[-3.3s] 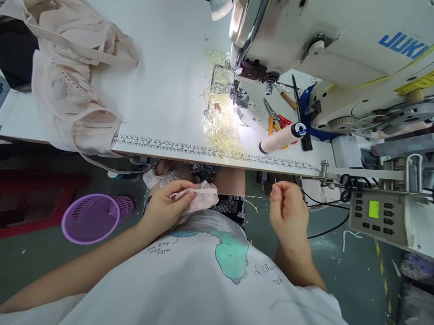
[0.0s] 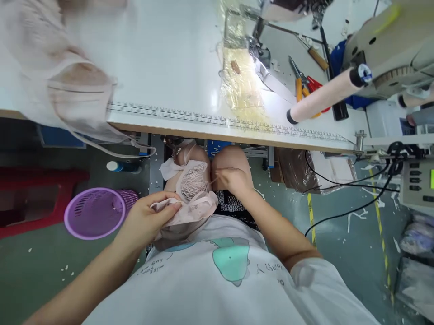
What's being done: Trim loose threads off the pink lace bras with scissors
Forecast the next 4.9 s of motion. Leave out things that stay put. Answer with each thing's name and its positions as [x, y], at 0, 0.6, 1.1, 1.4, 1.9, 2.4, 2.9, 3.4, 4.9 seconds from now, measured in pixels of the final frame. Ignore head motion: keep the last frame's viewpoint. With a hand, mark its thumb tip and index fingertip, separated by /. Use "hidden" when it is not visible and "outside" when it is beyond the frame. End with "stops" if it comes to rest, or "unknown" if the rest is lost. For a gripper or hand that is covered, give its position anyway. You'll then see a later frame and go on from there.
pink lace bra: [189, 199] [183, 189] [189, 181] [191, 180] [192, 181] [192, 183] [189, 183] [189, 182] [191, 180]
sewing needle with thread: [216, 178] [197, 199] [203, 190] [204, 190] [209, 179] [207, 190] [200, 189] [202, 192] [209, 179]
left hand: [182, 204]/[180, 205] [196, 198]/[195, 197] [201, 190]/[201, 189] [203, 191]/[202, 190] [199, 194]/[199, 196] [203, 198]/[202, 199] [203, 200]/[204, 201] [203, 192]/[199, 194] [204, 200]/[205, 202]
right hand: [218, 176]/[214, 177] [210, 206]/[193, 199] [207, 192]/[201, 195] [206, 193]/[203, 199] [215, 186]/[206, 181] [213, 197]/[212, 198] [208, 189]/[205, 195] [207, 200]/[205, 205] [210, 178]/[214, 180]

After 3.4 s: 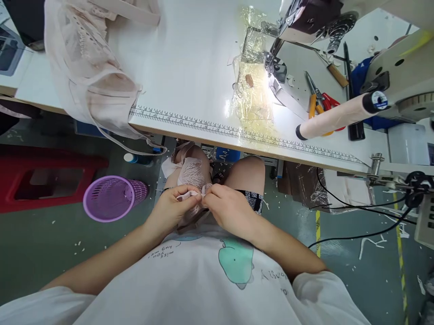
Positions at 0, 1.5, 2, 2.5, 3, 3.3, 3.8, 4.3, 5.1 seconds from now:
pink lace bra: [192, 184] [195, 183] [196, 184] [198, 186] [198, 187] [199, 186] [200, 185] stops
sewing needle with thread: [203, 195] [211, 185] [211, 187] [228, 169] [260, 167] [268, 165] [219, 201] [212, 201] [213, 199]
left hand: [203, 196]/[200, 197] [204, 203]/[204, 206] [205, 204]/[206, 205] [205, 206]/[205, 207] [205, 205]/[205, 207] [208, 203]/[205, 206] [209, 197]/[203, 192] [212, 199]/[207, 198] [213, 199]/[208, 198]
right hand: [207, 203]/[205, 208] [211, 183]/[215, 186] [215, 185]/[216, 192] [236, 162]/[235, 166] [266, 168]/[268, 167] [276, 162]/[276, 164] [222, 204]/[218, 204] [214, 203]/[208, 205] [216, 200]/[212, 206]

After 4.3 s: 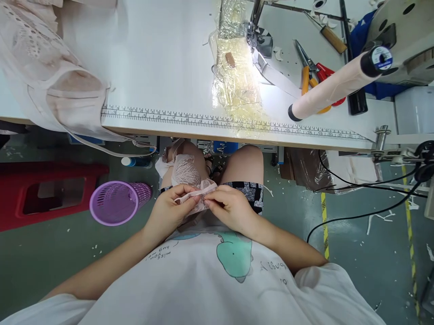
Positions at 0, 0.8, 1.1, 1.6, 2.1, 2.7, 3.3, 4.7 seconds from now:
sewing needle with thread: [205, 199] [205, 197] [205, 196] [204, 198] [206, 201] [210, 177] [293, 161] [210, 198]
left hand: [202, 197]/[199, 196] [204, 197]/[200, 196] [206, 196]/[204, 193] [202, 194]/[203, 196] [204, 199]/[205, 207] [206, 201]/[205, 209] [204, 199]/[202, 206] [210, 205]/[208, 210]
right hand: [206, 201]/[201, 204] [208, 198]/[205, 204] [208, 198]/[207, 205] [206, 201]/[206, 204] [207, 203]/[207, 207] [209, 172]/[210, 177] [298, 168]/[293, 167] [212, 202]/[213, 203]

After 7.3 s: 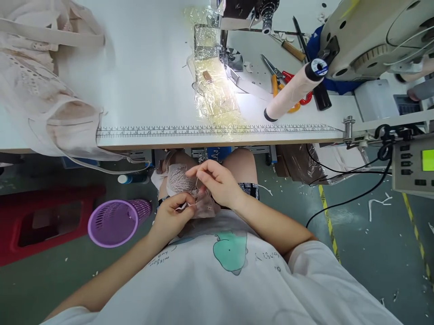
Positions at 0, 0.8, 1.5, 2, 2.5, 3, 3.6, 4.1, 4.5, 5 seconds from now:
pink lace bra: [190, 191] [180, 180] [163, 173] [170, 180] [177, 182] [173, 178] [179, 178] stops
red and orange handled scissors: [279, 77] [279, 77] [279, 77] [275, 78] [343, 145] [222, 170] [222, 170] [223, 168] [222, 167] [221, 171]
sewing needle with thread: [197, 179] [196, 71] hidden hidden hidden hidden hidden hidden hidden hidden
left hand: [196, 206]/[194, 211] [180, 172]/[175, 175] [169, 148]/[169, 152] [175, 154]/[171, 155] [181, 150]/[179, 152] [177, 149]/[177, 155] [180, 156]/[182, 160] stops
right hand: [197, 174]/[199, 179] [193, 80]/[191, 88] [332, 93]/[325, 99] [286, 105]/[289, 102] [310, 167]/[309, 154] [227, 195]/[242, 176] [230, 195]/[243, 177] [235, 188]/[243, 173] [236, 186]/[246, 173] [235, 194]/[238, 186]

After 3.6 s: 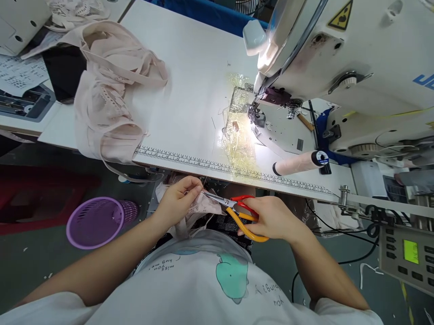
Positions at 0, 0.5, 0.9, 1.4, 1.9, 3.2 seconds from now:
red and orange handled scissors: [235, 209] [236, 207] [235, 207] [234, 211] [232, 212] [336, 186]
left hand: [203, 188]/[202, 191] [203, 188]/[203, 191] [203, 187]/[202, 192] [201, 188]/[201, 193] [202, 188]/[201, 193] [201, 177]/[194, 185]
right hand: [237, 235]/[250, 218] [242, 228]/[250, 215] [243, 227]/[254, 216] [242, 236]/[243, 226] [240, 236]/[252, 221] [336, 193]/[321, 186]

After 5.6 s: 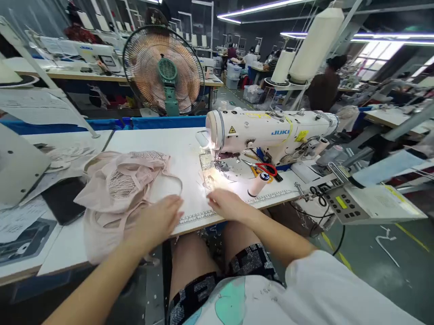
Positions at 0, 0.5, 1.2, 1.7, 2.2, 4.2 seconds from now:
left hand: [179, 210]/[179, 198] [207, 197]/[204, 184] [198, 191]/[198, 195] [201, 194]/[199, 197] [236, 190]/[234, 187] unknown

